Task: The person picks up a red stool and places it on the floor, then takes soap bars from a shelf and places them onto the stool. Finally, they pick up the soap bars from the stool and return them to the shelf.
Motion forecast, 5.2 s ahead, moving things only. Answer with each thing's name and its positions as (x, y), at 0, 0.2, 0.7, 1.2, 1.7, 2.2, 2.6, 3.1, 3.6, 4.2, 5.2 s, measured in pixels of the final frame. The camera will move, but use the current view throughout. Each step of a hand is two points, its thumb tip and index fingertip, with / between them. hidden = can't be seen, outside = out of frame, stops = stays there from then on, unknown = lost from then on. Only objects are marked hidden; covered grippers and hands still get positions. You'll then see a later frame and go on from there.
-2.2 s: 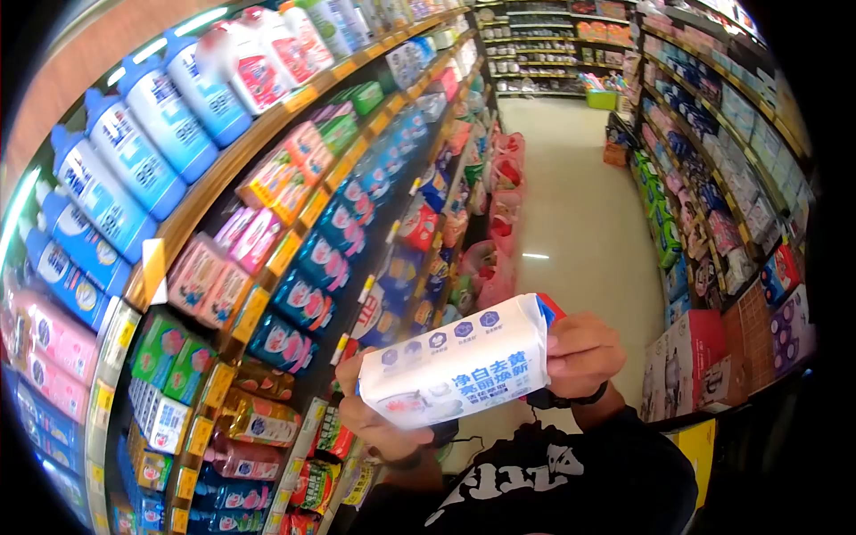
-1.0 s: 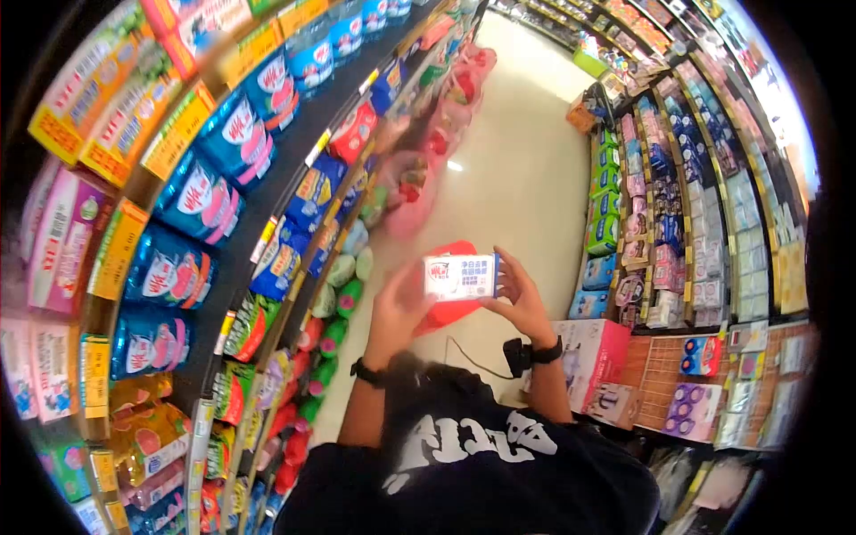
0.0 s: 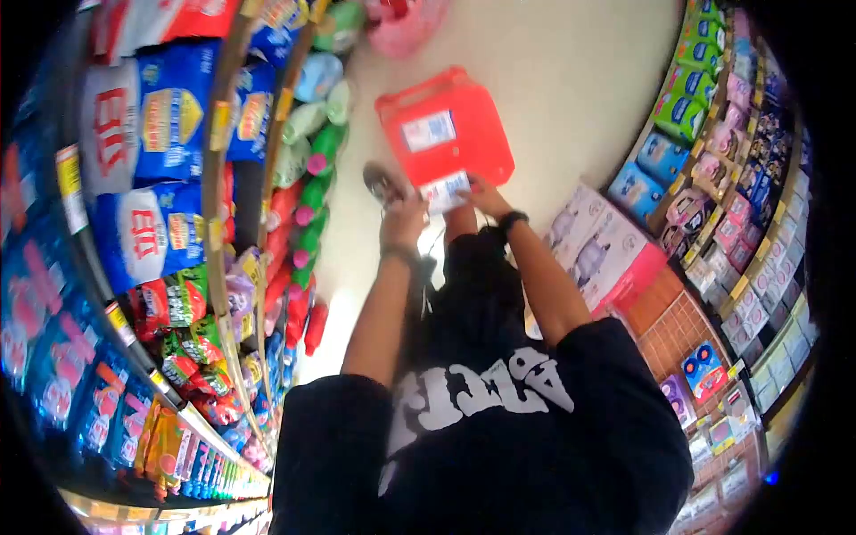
white and blue wrapped soap bar: (445, 193) (446, 178) (436, 161) stops
left hand: (429, 211)/(426, 197) (428, 179)/(426, 178) (425, 174)/(424, 169) (424, 221)/(427, 215) (366, 330)/(373, 313) (410, 405)/(410, 396) (422, 385)/(425, 377) (287, 470)/(282, 465) outside outside outside/(193, 534)
right hand: (457, 191)/(457, 175) (453, 174)/(454, 160) (461, 166)/(467, 152) (542, 196)/(539, 193) (509, 266)/(508, 257) (462, 310)/(466, 298) (380, 361)/(379, 351) (242, 409)/(240, 414) (210, 503)/(214, 503) outside outside

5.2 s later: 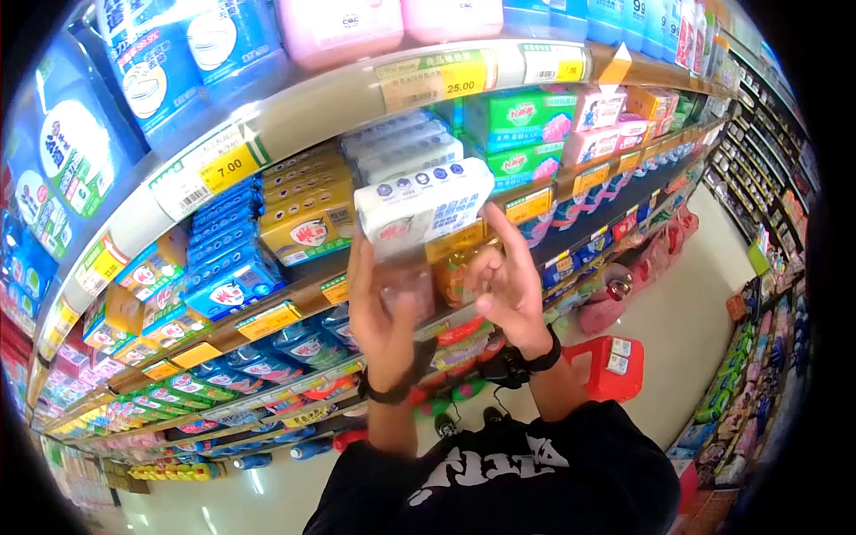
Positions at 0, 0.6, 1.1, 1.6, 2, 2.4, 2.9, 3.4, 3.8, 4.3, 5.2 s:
white and blue wrapped soap bar: (424, 207) (547, 267) (682, 304) (731, 339) (710, 346) (687, 337) (633, 368) (612, 383) (616, 369) stops
left hand: (410, 292)/(359, 240) (515, 335)/(476, 284) (676, 320)/(657, 260) (729, 352)/(731, 308) (709, 350)/(712, 324) (682, 336)/(685, 320) (629, 367)/(623, 366) (603, 385)/(599, 377) (606, 374)/(600, 371) (614, 357)/(609, 357) (621, 386)/(615, 390)
right hand: (478, 300)/(492, 211) (593, 345)/(627, 290) (708, 341)/(719, 326) (738, 367)/(747, 345) (717, 353)/(715, 348) (693, 340)/(692, 339) (642, 371)/(643, 371) (621, 383)/(622, 382) (629, 366)/(630, 363) (649, 371)/(647, 372) (659, 415)/(654, 416)

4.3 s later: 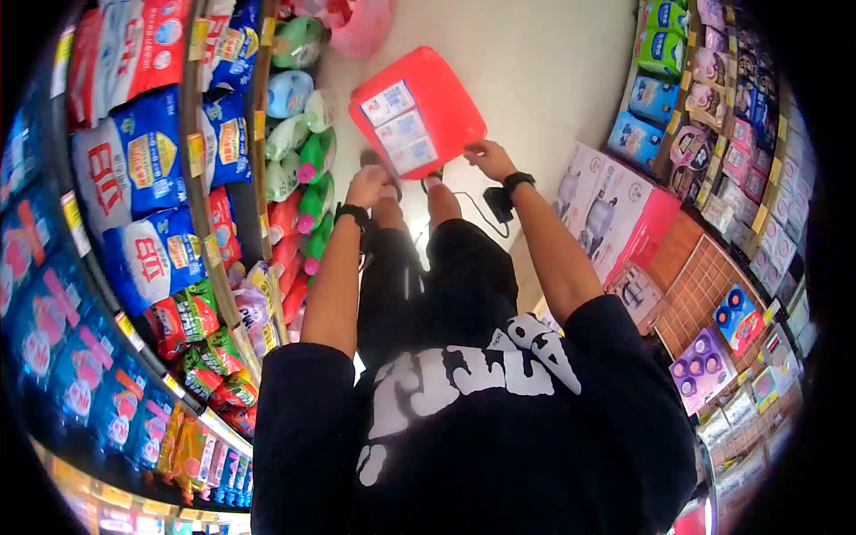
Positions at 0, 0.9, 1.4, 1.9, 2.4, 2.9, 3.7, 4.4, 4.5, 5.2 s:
white and blue wrapped soap bar: (192, 525) (192, 525) (192, 525) (192, 525) (192, 525) (192, 525) (192, 526) (189, 526) (192, 531) (229, 534)
left hand: (382, 173)/(379, 168) (401, 275)/(402, 267) (394, 339)/(394, 331) (423, 383)/(426, 375) (358, 392)/(359, 380) (277, 521)/(275, 521) outside outside outside outside
right hand: (465, 155)/(466, 147) (530, 220)/(525, 215) (507, 280)/(505, 275) (474, 286)/(473, 278) (366, 386)/(363, 375) (268, 503)/(263, 500) outside outside outside outside

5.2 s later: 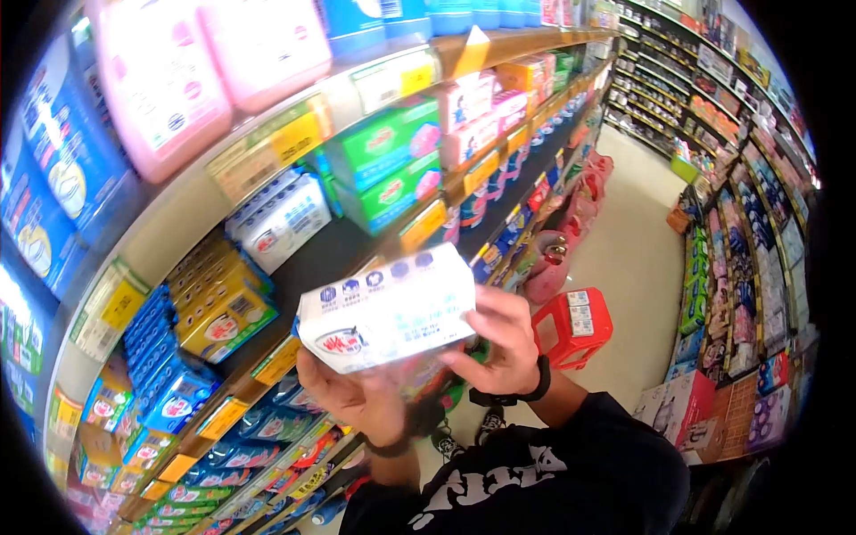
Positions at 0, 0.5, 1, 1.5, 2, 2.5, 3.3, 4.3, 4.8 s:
white and blue wrapped soap bar: (388, 310) (569, 319) (650, 294) (648, 271) (633, 247) (621, 287) (605, 311) (597, 298) (597, 299)
left hand: (376, 374)/(295, 341) (585, 370)/(527, 290) (671, 301)/(662, 258) (657, 259)/(650, 239) (629, 223)/(628, 219) (620, 275)/(615, 273) (609, 303)/(603, 303) (601, 297)/(595, 302) (589, 302)/(587, 306)
right hand: (439, 358)/(464, 315) (611, 334)/(638, 292) (670, 312)/(688, 271) (664, 280)/(681, 253) (640, 251)/(656, 235) (636, 281)/(637, 274) (621, 301)/(619, 298) (609, 294)/(610, 289) (625, 334)/(632, 333)

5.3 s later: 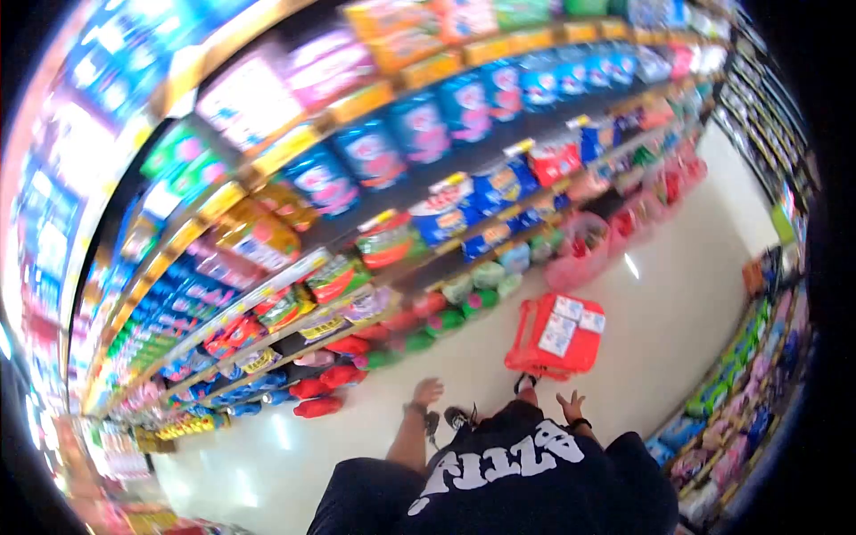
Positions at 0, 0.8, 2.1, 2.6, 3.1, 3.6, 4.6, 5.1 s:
white and blue wrapped soap bar: (163, 199) (163, 199) (150, 199) (157, 204) (139, 219) (145, 242) (288, 366) (438, 404)
left hand: (436, 382)/(440, 377) (367, 462)/(374, 459) (137, 219)/(126, 209) (145, 220)/(133, 208) (128, 232)/(114, 224) (127, 259)/(116, 246) (255, 390)/(245, 370) (421, 421)/(421, 408)
right hand: (556, 394)/(577, 389) (406, 368)/(406, 361) (146, 222)/(135, 202) (152, 215)/(140, 199) (133, 234)/(118, 223) (125, 254)/(110, 236) (285, 390)/(290, 359) (444, 415)/(452, 397)

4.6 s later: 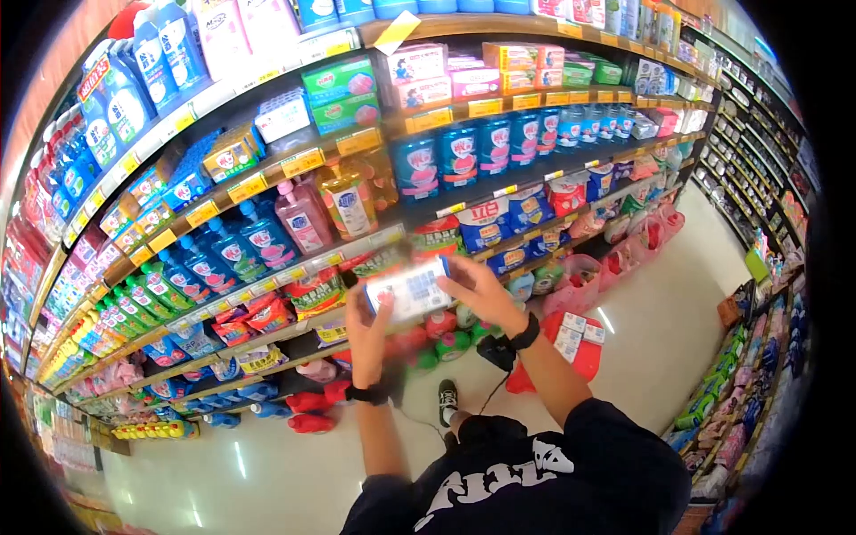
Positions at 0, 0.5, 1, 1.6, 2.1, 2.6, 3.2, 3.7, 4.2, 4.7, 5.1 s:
white and blue wrapped soap bar: (408, 290) (505, 363) (581, 383) (598, 368) (592, 360) (591, 348) (591, 347) (591, 347) (591, 347) (591, 347) hidden
left hand: (388, 298)/(372, 282) (498, 373)/(496, 361) (575, 376)/(574, 383) (601, 362)/(591, 364) (590, 353)/(583, 354) (597, 341)/(591, 338) (590, 330)/(586, 332) (529, 372)/(527, 374) (444, 430)/(450, 428) (419, 449)/(418, 444) (346, 354)/(350, 352)
right hand: (442, 283)/(439, 264) (528, 354)/(527, 345) (608, 368)/(606, 363) (621, 359)/(619, 354) (610, 353)/(612, 350) (606, 343)/(608, 343) (606, 381)/(604, 386) (590, 372)/(588, 377) (540, 369)/(539, 371) (473, 361)/(471, 361) (401, 267)/(398, 266)

